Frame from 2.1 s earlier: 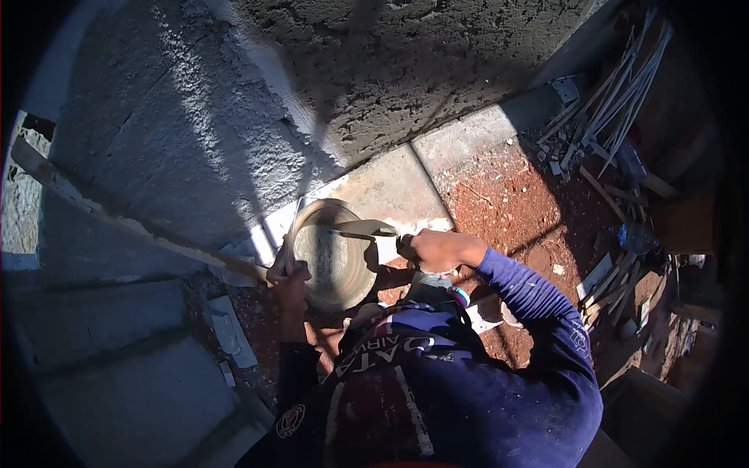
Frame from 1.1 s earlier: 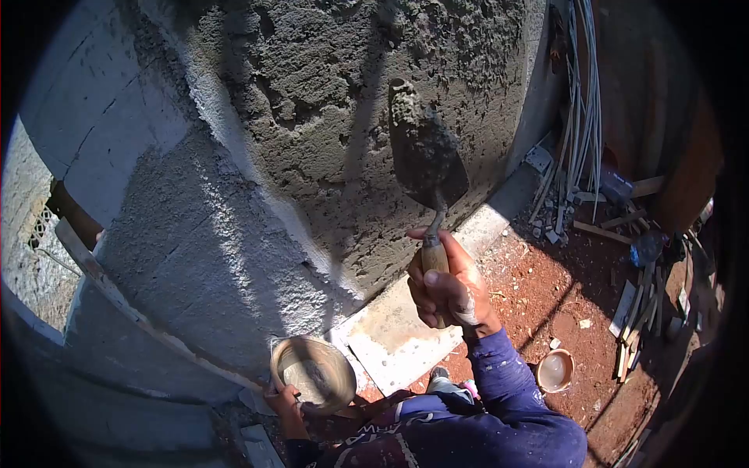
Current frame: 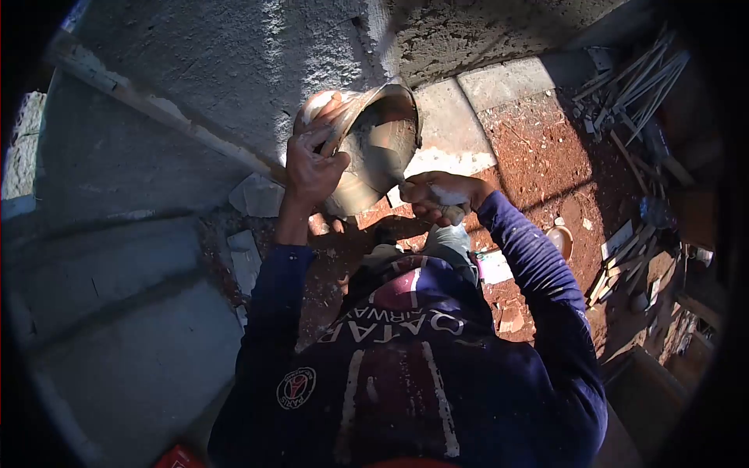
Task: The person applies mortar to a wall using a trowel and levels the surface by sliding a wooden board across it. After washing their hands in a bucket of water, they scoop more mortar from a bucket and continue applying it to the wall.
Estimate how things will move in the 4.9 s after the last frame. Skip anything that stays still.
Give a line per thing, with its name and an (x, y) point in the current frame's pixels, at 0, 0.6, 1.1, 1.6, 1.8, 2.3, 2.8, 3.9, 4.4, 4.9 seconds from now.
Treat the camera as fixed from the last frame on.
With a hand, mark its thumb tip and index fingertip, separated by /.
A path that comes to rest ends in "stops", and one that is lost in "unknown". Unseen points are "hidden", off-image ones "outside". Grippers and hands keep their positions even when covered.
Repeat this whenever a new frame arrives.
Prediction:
mortar bucket: (365, 146) (324, 148) (329, 193) (339, 177) (339, 176) (304, 192) (294, 188) (275, 201) (263, 209) (277, 191)
wooden-handled trowel: (392, 178) (431, 79) outside (400, 161) (349, 208) (331, 199) outside (278, 245) (399, 18) (295, 6)
left hand: (342, 155)/(339, 126) (283, 165)/(278, 144) (298, 212)/(286, 197) (309, 188)/(301, 150) (312, 184)/(316, 132) (273, 197)/(270, 169) (260, 206)/(256, 187) (240, 205)/(240, 169) (226, 221)/(225, 195) (243, 204)/(241, 180)
right hand: (407, 195)/(407, 199) (472, 160)/(429, 140) outside (421, 206)/(422, 201) (369, 238)/(370, 242) (376, 237)/(345, 230) unknown

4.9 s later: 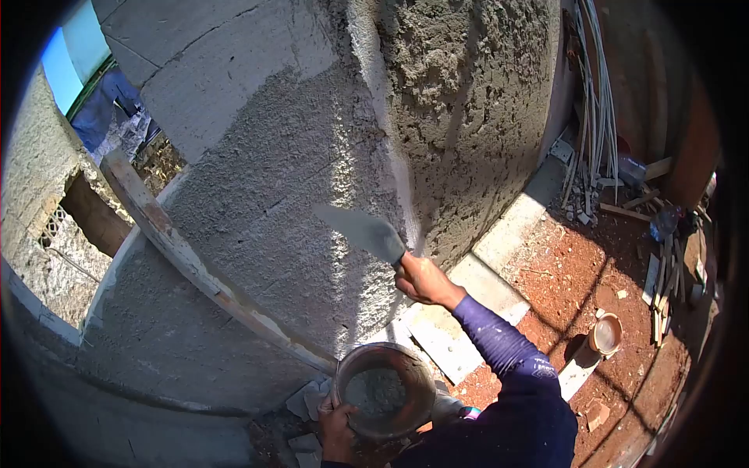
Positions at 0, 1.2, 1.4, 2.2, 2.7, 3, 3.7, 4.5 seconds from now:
mortar bucket: (383, 391) (391, 355) (386, 360) (408, 393) (396, 369) (385, 356) (390, 368) (397, 370)
wooden-handled trowel: (377, 241) (480, 279) (557, 102) (434, 383) (409, 395) (548, 182) (388, 161) outside
left hand: (353, 406)/(346, 387) (356, 370)/(350, 351) (355, 376)/(348, 355) (394, 401)/(397, 368) (361, 382)/(358, 363) (351, 369)/(345, 348) (364, 382)/(358, 364) (368, 380)/(363, 362)
right hand: (397, 277)/(398, 259) (505, 364)/(471, 336) (474, 140)/(495, 111) (453, 400)/(453, 402) (435, 418)/(421, 416) (511, 281)/(507, 225) (382, 187)/(369, 189) outside

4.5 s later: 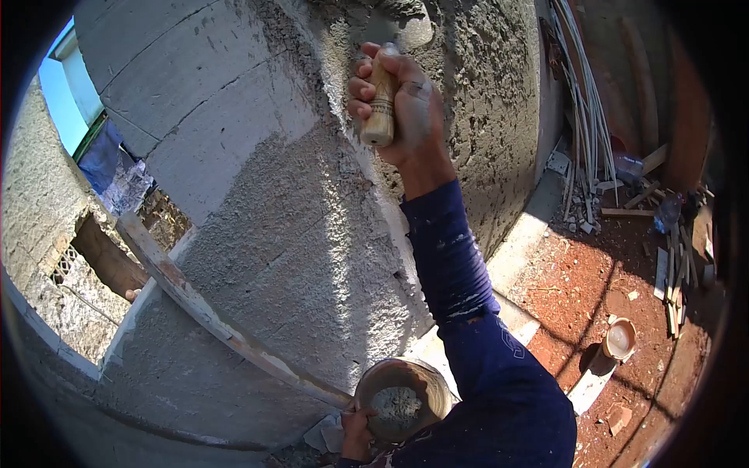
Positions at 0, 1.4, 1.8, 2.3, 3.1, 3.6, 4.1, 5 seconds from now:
mortar bucket: (401, 400) (466, 413) (477, 357) (472, 355) (488, 327) (544, 300) (575, 284) (487, 271)
wooden-handled trowel: (383, 47) (457, 426) (488, 380) (594, 149) (533, 326) (553, 296) (576, 297) (586, 92)
left hand: (374, 411)/(369, 394) (449, 420)/(456, 387) (444, 375)/(438, 353) (453, 371)/(437, 352) (467, 353)/(454, 326) (517, 323)/(513, 291) (551, 298)/(563, 262) (473, 288)/(458, 272)
right hand: (388, 61)/(374, 51) (466, 457)/(463, 453) (509, 396)/(498, 398) (567, 167)/(571, 154) (543, 329)/(543, 336) (564, 333)/(565, 324) (590, 307)/(584, 312) (581, 123)/(572, 109)

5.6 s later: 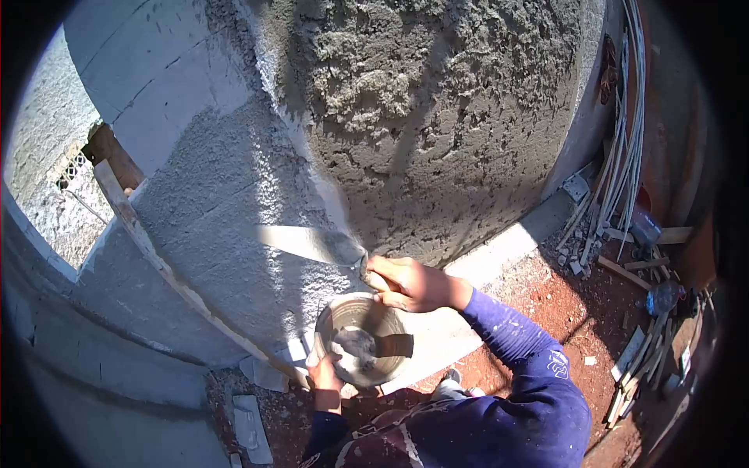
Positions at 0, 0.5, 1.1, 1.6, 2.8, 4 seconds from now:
mortar bucket: (362, 339) (304, 354) (263, 359) (258, 342) (371, 303) (308, 343)
wooden-handled trowel: (334, 250) (340, 365) (292, 342) (301, 341) (383, 313) (561, 191)
left hand: (336, 357)/(328, 342) (278, 364)/(270, 338) (235, 367)/(225, 344) (226, 350)/(211, 326) (330, 320)/(331, 275) (285, 346)/(283, 330)
right hand: (379, 298)/(363, 266) (333, 402)/(337, 402) (300, 408)/(309, 398) (311, 400)/(313, 386) (410, 340)/(402, 345) (473, 126)/(511, 139)

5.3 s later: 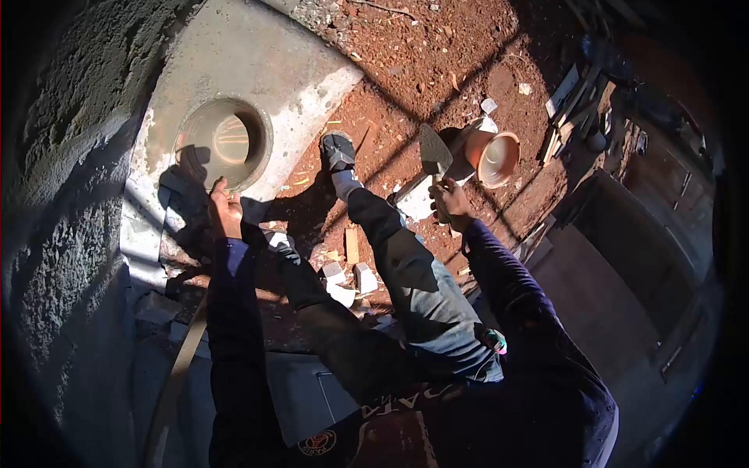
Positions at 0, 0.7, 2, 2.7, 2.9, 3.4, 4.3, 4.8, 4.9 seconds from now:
wooden-handled trowel: (437, 161) (490, 171) hidden hidden hidden hidden hidden hidden hidden
long wooden board: (178, 369) (178, 369) outside hidden hidden hidden hidden hidden hidden
left hand: (223, 178)/(224, 175) (243, 326)/(236, 317) unknown
right hand: (433, 186)/(434, 186) (499, 198)/(496, 195) (515, 315)/(495, 301) unknown

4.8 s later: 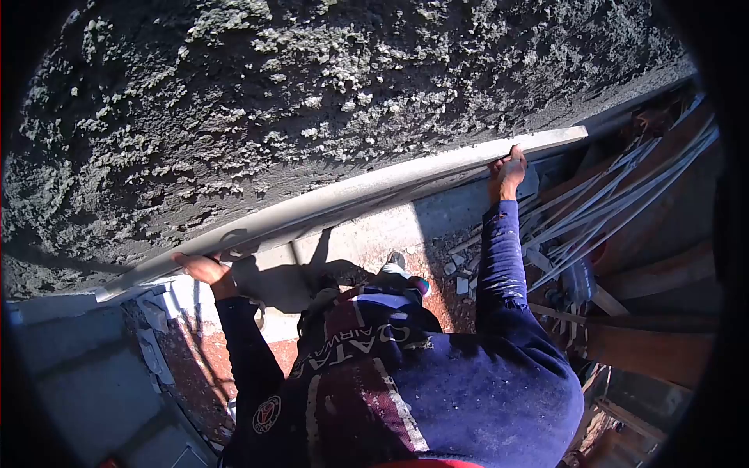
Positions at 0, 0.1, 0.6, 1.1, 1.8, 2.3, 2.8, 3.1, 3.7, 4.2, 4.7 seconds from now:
long wooden board: (345, 197) (344, 193) (344, 178) (359, 164) (286, 169) (274, 163) (213, 207) (293, 167) (299, 228) (192, 379) (173, 448)
left hand: (172, 254)/(179, 248) (157, 263)/(174, 251) (143, 260)/(162, 239) (102, 275)/(122, 249) (87, 276)/(105, 252) (93, 259)/(122, 236) (81, 285)/(98, 270) (75, 284)/(91, 263) (117, 298)/(143, 284) (100, 440)/(103, 435) unknown
right hand: (517, 146)/(510, 151) (510, 148)/(503, 152) (566, 125)/(554, 138) (549, 123)/(542, 135) (582, 105)/(565, 121) (609, 102)/(594, 106) (544, 114)/(530, 124) (541, 111)/(523, 126) (592, 137)/(581, 147) (354, 257)/(344, 267) (228, 350)/(231, 353)

